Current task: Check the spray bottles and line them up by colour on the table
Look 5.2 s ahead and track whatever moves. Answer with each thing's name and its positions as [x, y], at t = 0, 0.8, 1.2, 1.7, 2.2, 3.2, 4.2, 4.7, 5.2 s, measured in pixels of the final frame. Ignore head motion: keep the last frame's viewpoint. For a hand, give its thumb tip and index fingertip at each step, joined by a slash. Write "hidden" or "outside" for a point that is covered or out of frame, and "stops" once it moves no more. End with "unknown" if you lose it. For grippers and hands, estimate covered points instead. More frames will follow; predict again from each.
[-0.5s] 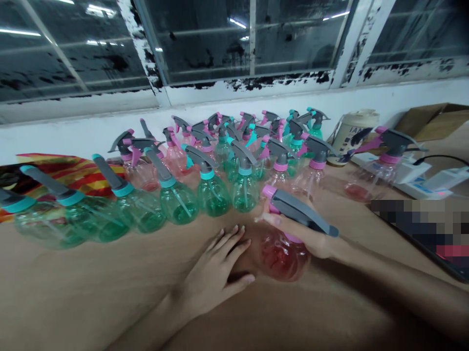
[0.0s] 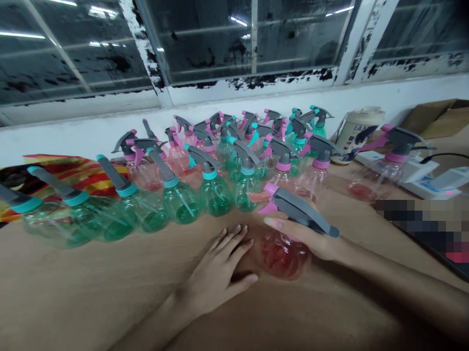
right hand: [266, 223]/[256, 203] [268, 214]/[268, 221] [269, 216]/[273, 227] [270, 217]/[278, 219] [269, 215]/[265, 210] [271, 216]/[266, 212] [270, 213]/[274, 220] [270, 219]/[273, 224] unknown

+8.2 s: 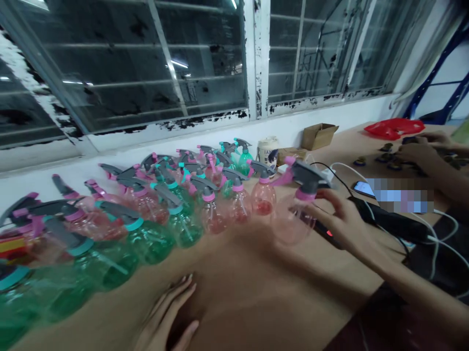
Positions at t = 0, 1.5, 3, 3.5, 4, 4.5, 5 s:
pale pink spray bottle with grey head: [297, 211] hidden [188, 294] stops
left hand: [188, 321]/[190, 285] outside/[191, 280] [196, 340]/[192, 283] [198, 342]/[192, 284] [196, 343]/[193, 285] stops

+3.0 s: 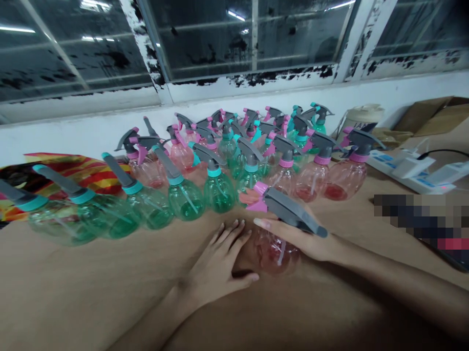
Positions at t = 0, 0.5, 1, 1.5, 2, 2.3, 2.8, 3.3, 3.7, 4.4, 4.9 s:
right hand: [259, 223]/[259, 225] [260, 220]/[255, 219] [261, 220]/[257, 218] [264, 219]/[279, 231] [261, 225]/[254, 216] [260, 224]/[253, 220] [261, 224]/[260, 221] [262, 224]/[264, 219] [264, 224]/[262, 219] [264, 221]/[270, 228] [266, 222]/[275, 227]

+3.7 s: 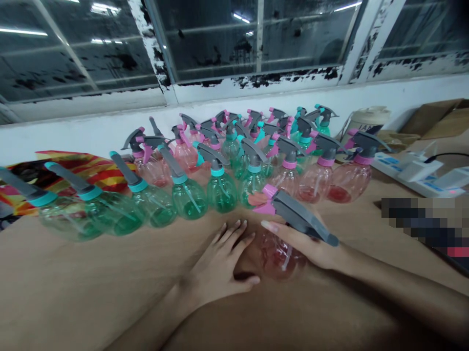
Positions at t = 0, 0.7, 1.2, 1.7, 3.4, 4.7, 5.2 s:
pale pink spray bottle with grey head: [284, 242] [284, 245] [284, 243] [284, 241] hidden outside [389, 162]
left hand: [256, 282]/[256, 236] [256, 283]/[254, 236] [259, 283]/[255, 236] [258, 281]/[254, 238] [258, 281]/[253, 239] [276, 259]/[286, 231] [291, 263]/[304, 235]
right hand: [266, 224]/[265, 218] [267, 221]/[272, 228] [269, 222]/[277, 227] [270, 221]/[284, 230] unknown

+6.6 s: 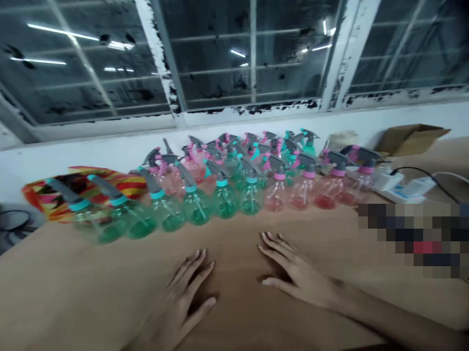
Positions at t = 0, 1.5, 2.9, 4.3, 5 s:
green spray bottle with grey head: [90, 217] [80, 238] [256, 233] [263, 235] [263, 235]
left hand: [209, 297]/[214, 263] [82, 229]/[78, 224] [259, 249]/[239, 222] [225, 258]/[227, 241] [228, 259]/[230, 243]
right hand: [269, 284]/[259, 247] [211, 283]/[207, 257] [266, 258]/[264, 224] [288, 243]/[283, 232] [287, 239]/[279, 233]

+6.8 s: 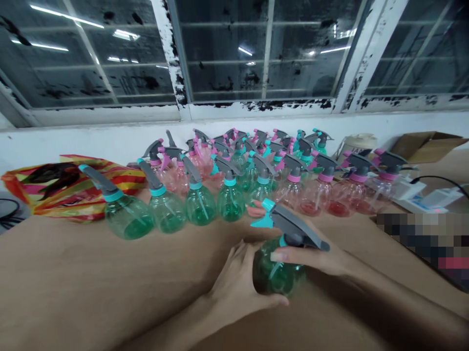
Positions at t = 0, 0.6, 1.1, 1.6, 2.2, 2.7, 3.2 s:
green spray bottle with grey head: [281, 259] [273, 244] [275, 241] [278, 241] [279, 244] stops
left hand: [287, 308]/[272, 247] [265, 299]/[253, 239] [258, 281]/[256, 234] [259, 279]/[254, 240] [260, 280]/[255, 242] stops

